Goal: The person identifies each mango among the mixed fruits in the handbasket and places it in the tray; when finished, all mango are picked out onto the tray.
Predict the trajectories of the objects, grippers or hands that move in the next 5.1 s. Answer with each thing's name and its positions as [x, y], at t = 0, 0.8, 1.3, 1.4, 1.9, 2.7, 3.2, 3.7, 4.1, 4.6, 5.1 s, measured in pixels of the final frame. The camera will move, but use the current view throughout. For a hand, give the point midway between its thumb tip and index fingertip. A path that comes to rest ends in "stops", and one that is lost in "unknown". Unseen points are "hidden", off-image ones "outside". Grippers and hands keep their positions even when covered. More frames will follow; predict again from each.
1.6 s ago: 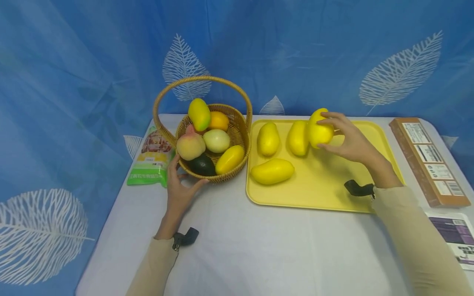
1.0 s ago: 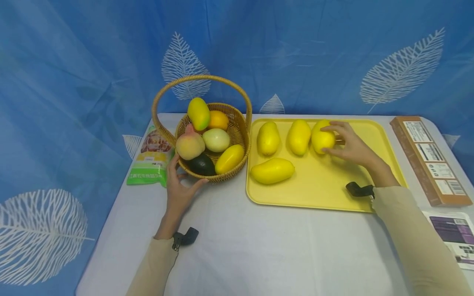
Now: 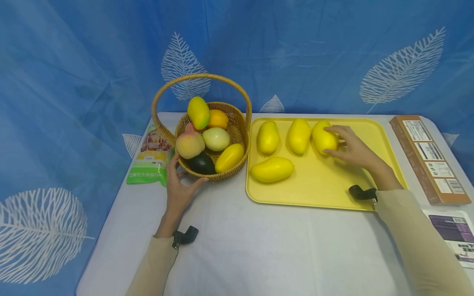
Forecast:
yellow mango: [229, 158] [229, 158] [229, 158] [229, 158] [229, 158] [228, 159] [224, 162] [215, 164] [215, 163] [217, 163] [241, 151]
right hand: [327, 140] [313, 133] [280, 143] [269, 147] [230, 156] [225, 159] [223, 160] [216, 164] [213, 164] [213, 166] [240, 159]

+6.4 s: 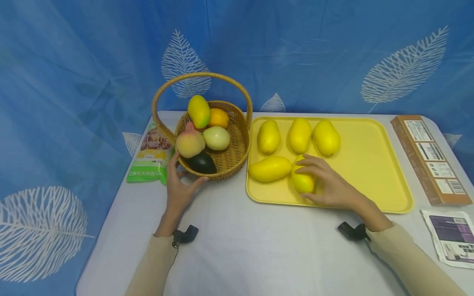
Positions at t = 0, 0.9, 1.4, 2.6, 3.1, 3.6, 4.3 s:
yellow mango: [302, 174] [303, 173] [300, 161] stops
right hand: [302, 186] [304, 185] [297, 175] [212, 133] [197, 120] stops

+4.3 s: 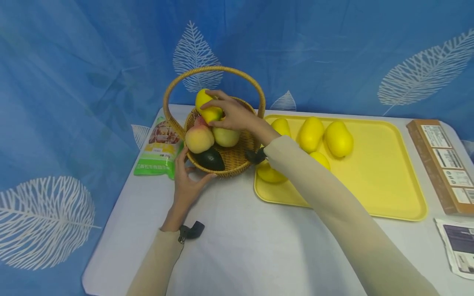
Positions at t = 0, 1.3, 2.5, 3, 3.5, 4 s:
yellow mango with green tip: [209, 107] [255, 132] [340, 156] [346, 170] [345, 176] [346, 176]
right hand: [206, 117] [256, 148] [343, 172] [349, 184] stops

